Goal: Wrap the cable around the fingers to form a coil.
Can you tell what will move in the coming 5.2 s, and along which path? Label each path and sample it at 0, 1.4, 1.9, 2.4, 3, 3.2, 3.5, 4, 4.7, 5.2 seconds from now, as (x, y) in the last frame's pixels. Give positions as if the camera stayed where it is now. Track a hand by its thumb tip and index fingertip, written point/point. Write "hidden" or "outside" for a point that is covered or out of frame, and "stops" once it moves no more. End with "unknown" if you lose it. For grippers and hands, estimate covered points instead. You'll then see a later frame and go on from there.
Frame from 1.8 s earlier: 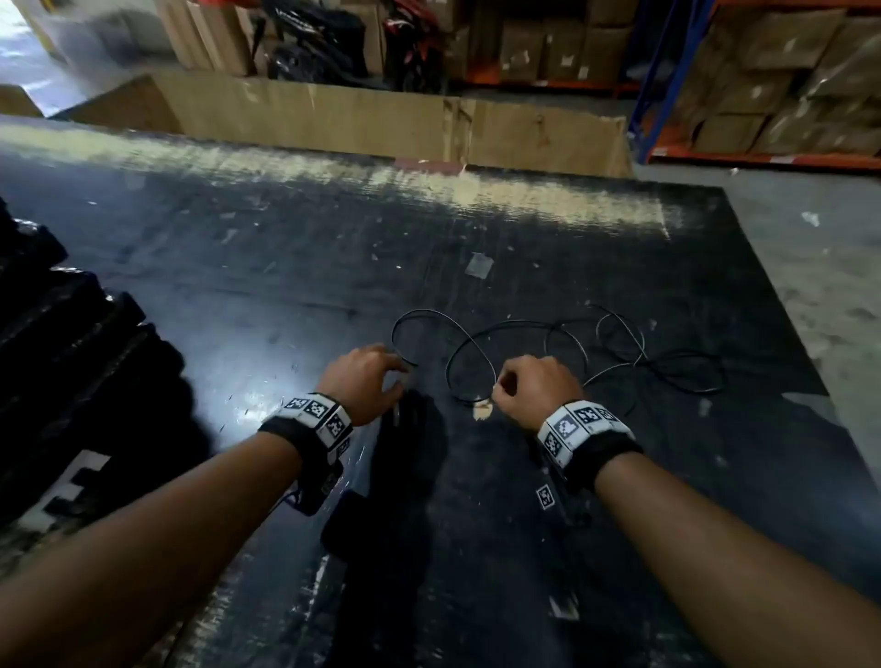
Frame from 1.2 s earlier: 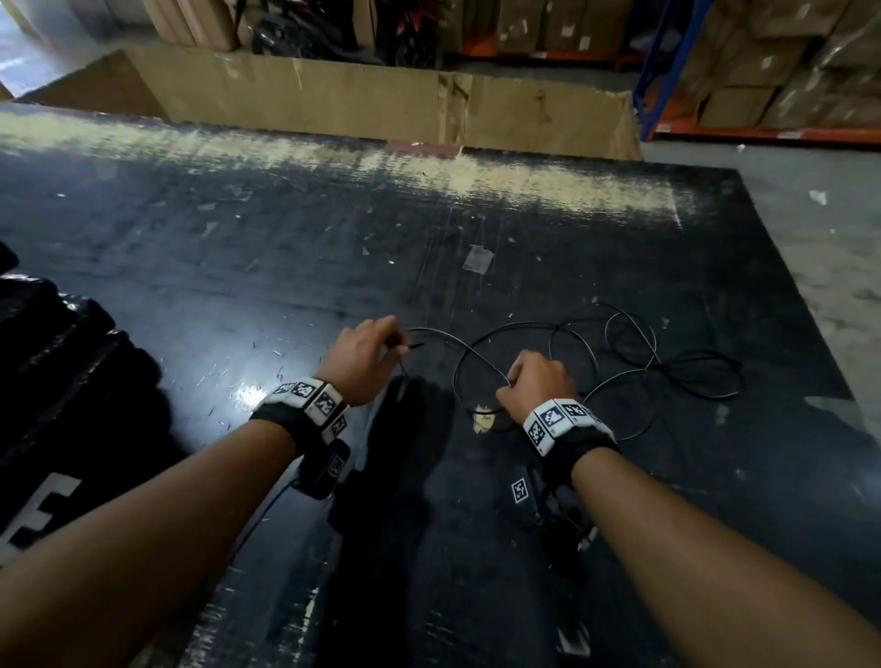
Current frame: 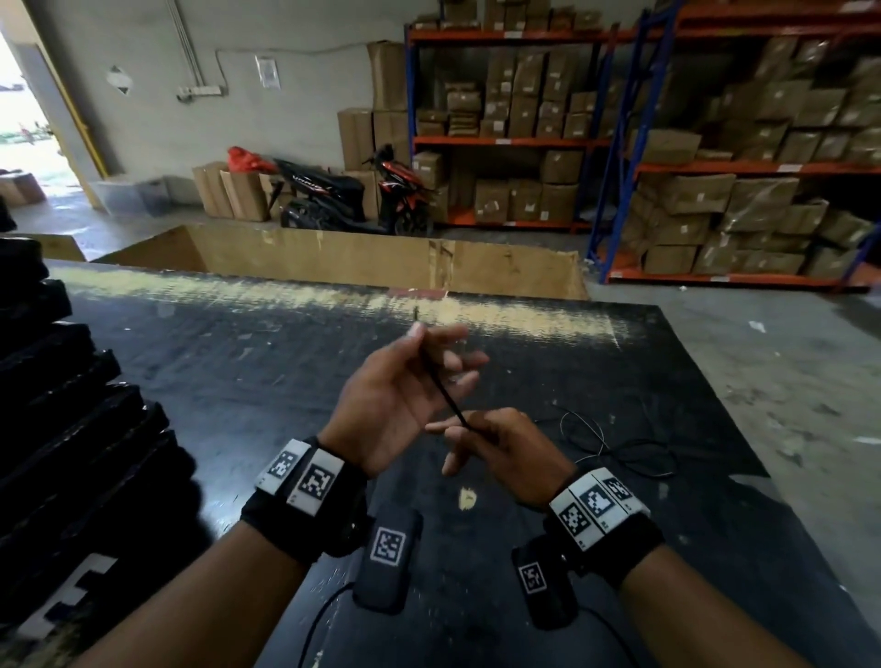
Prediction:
black cable: (475, 424) (459, 356) (476, 422) (447, 353) (430, 324) (449, 395) (454, 405) (455, 400) (456, 359) (436, 314)
left hand: (422, 331)/(469, 339) (394, 239)/(422, 214) (496, 403)/(528, 394) (446, 313)/(472, 295) (423, 277)/(468, 256) (465, 359)/(511, 350) (470, 375)/(500, 370) (466, 380)/(497, 382) (458, 325)/(483, 308) (422, 269)/(452, 244)
right hand: (448, 427)/(430, 429) (497, 390)/(489, 435) (494, 331)/(526, 342) (486, 361)/(470, 360) (487, 403)/(482, 429) (506, 345)/(515, 369) (485, 325)/(503, 335) (479, 347)/(486, 348) (489, 344)/(482, 369) (472, 403)/(466, 440)

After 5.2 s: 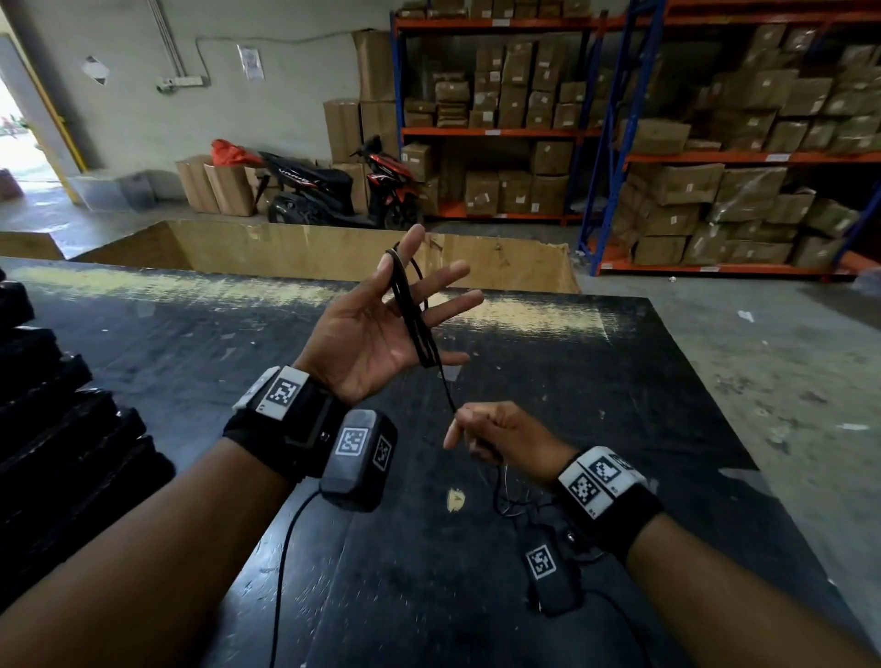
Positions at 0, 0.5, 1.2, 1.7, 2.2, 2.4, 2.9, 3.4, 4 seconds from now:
black cable: (416, 314) (425, 413) (385, 324) (414, 399) (383, 370) (376, 318) (406, 410) (380, 395) (381, 324)
left hand: (399, 268)/(431, 241) (439, 376)/(475, 367) (369, 283)/(402, 261) (422, 362)/(474, 348) (383, 333)/(420, 316) (364, 280)/(405, 259) (416, 373)/(469, 362) (380, 358)/(418, 343) (366, 281)/(419, 263)
right hand: (455, 406)/(450, 444) (452, 345)/(469, 346) (436, 381)/(409, 377) (435, 376)/(440, 389) (419, 350)/(424, 375) (433, 378)/(426, 414) (431, 381)/(427, 400) (425, 348)/(434, 380) (417, 410)/(418, 449)

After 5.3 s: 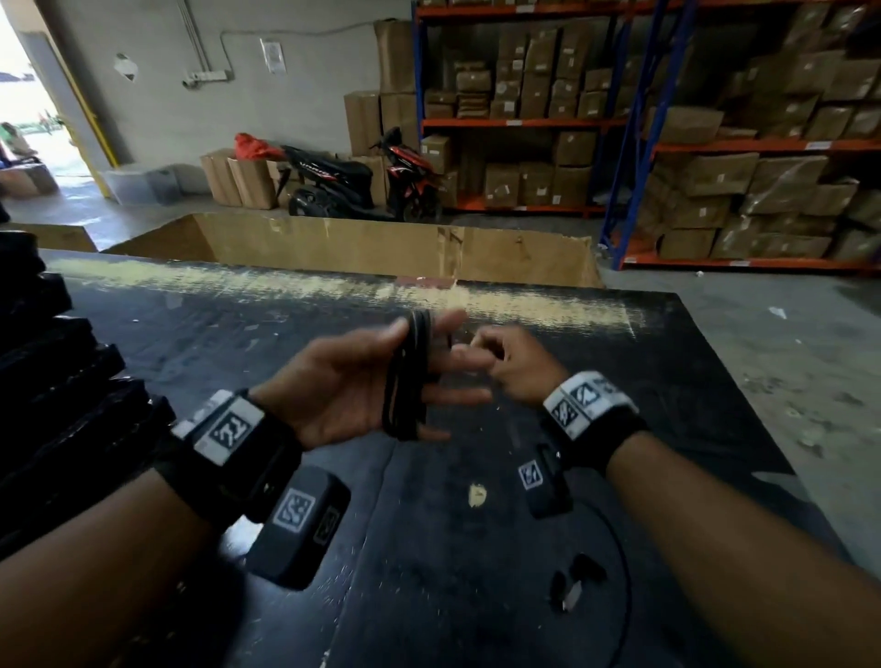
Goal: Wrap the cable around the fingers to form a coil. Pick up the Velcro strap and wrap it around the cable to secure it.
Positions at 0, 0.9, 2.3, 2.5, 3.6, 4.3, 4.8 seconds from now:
black cable: (407, 376) (399, 325) (439, 416) (446, 447) (480, 530) (501, 540) (535, 481)
black Velcro strap: (586, 567) (586, 567) (586, 567) (586, 567) (586, 567) (602, 527) (577, 476)
left hand: (413, 335)/(465, 324) (389, 278)/(445, 261) (428, 359)/(432, 389) (454, 391)/(449, 425) (480, 484)/(478, 517) (500, 494)/(492, 524) (529, 448)/(515, 480)
right hand: (449, 352)/(469, 372) (456, 399)/(460, 438) (457, 441)/(503, 451) (484, 399)/(482, 362) (647, 558)/(628, 547) (598, 533)/(599, 527) (579, 480)/(590, 473)

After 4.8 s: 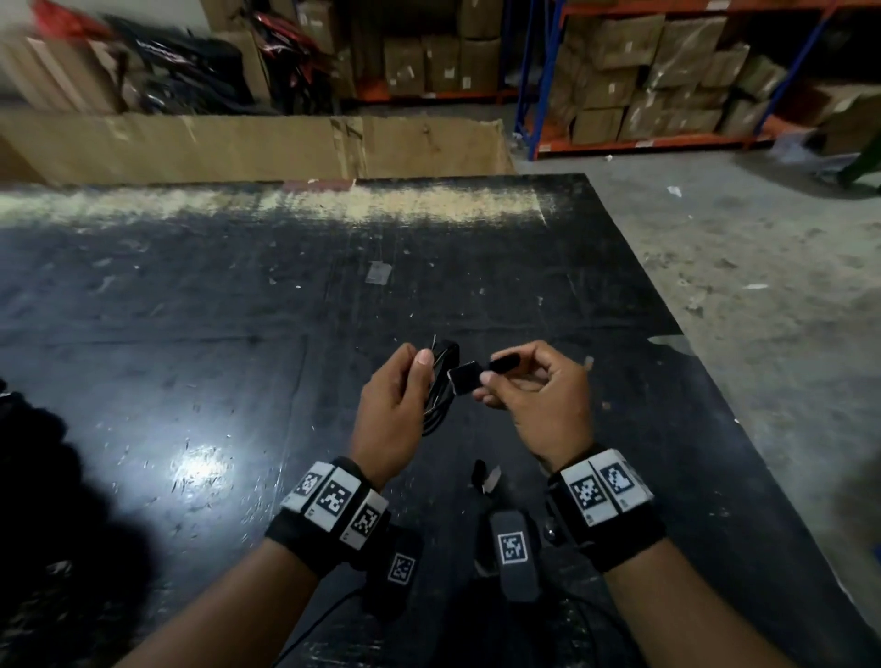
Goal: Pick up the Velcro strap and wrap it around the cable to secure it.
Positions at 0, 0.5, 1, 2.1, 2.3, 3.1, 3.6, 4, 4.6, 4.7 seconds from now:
black cable: (439, 386) (443, 364) (455, 360) (451, 378) (450, 387) (447, 404) (457, 396) (454, 390) (454, 400) (453, 402)
black Velcro strap: (475, 373) (462, 365) (473, 372) (467, 336) (462, 333) (473, 363) (492, 343) (495, 356) (502, 421) (498, 427)
left hand: (429, 352)/(419, 388) (446, 365)/(435, 392) (457, 361)/(441, 392) (449, 341)/(451, 346) (444, 336)/(447, 350) (462, 371)/(460, 380) (434, 345)/(451, 383) (418, 352)/(434, 376) (430, 350)/(431, 391) (427, 354)/(429, 390)
right hand: (486, 376)/(496, 367) (468, 375)/(467, 375) (475, 378)/(477, 383) (466, 363)/(479, 356) (468, 368)/(471, 355) (476, 372)/(484, 362) (489, 354)/(504, 332) (493, 363)/(508, 348) (475, 378)/(481, 361) (477, 380)/(485, 365)

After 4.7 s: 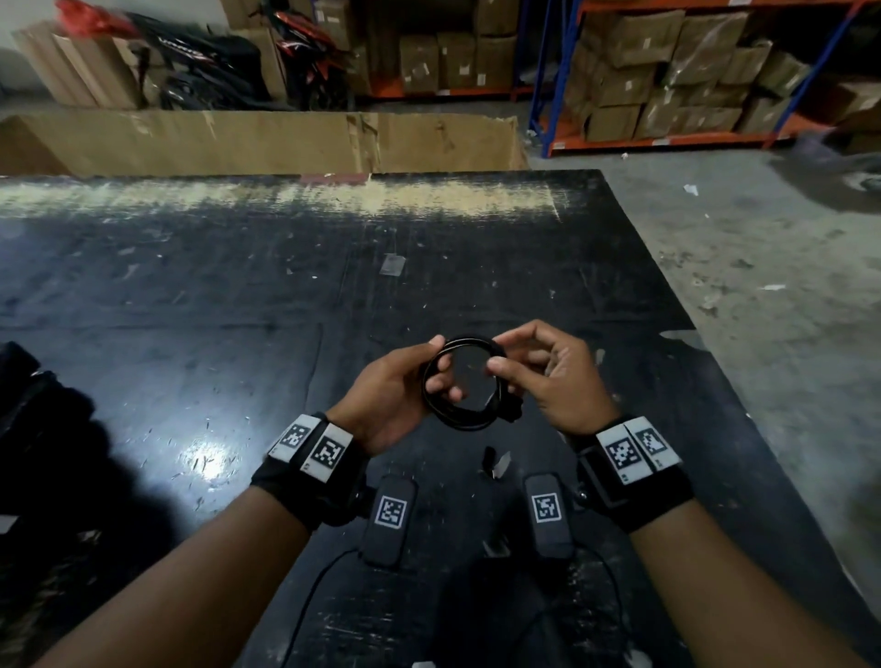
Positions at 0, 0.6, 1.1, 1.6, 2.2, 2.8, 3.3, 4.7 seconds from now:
black cable: (465, 383) (458, 401) (411, 407) (408, 409) (439, 440) (444, 450) (458, 422) (446, 371)
black Velcro strap: (509, 406) (494, 422) (449, 421) (450, 422) (477, 458) (481, 467) hidden hidden
black Velcro strap: (496, 463) (496, 463) (484, 480) (542, 450) (543, 452) (525, 450) (481, 417) (489, 380)
left hand: (441, 336)/(443, 370) (448, 354)/(444, 387) (394, 368)/(397, 395) (386, 370)/(388, 396) (422, 399)/(423, 426) (434, 407)/(433, 436) (449, 387)/(455, 419) (440, 356)/(441, 389)
right hand: (489, 363)/(497, 348) (494, 389)/(495, 369) (478, 474)/(496, 458) (537, 459)/(537, 443) (545, 466)/(537, 436) (522, 446)/(519, 440) (480, 417)/(496, 411) (495, 390)/(503, 370)

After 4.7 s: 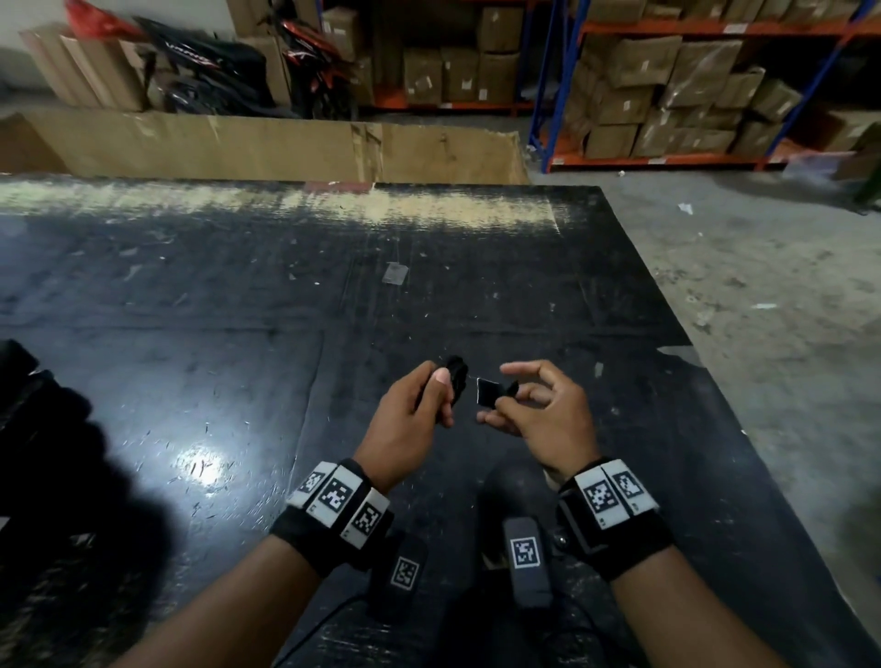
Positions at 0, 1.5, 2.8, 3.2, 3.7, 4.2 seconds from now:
black cable: (450, 383) (461, 399) (458, 453) (455, 447) (452, 398) (460, 431)
black Velcro strap: hidden hidden (473, 504) (466, 494) (422, 349) (423, 416)
black Velcro strap: (493, 393) (464, 368) (473, 403) (471, 399) (499, 405) (493, 414)
left hand: (445, 368)/(444, 401) (460, 385)/(456, 381) (460, 405)/(451, 415) (457, 406)/(455, 410) (434, 367)/(428, 372) (440, 428)/(423, 423)
right hand: (497, 403)/(505, 383) (468, 403)/(483, 382) (475, 400)/(479, 398) (472, 400)/(484, 386) (468, 427)/(484, 402) (480, 428)/(498, 415)

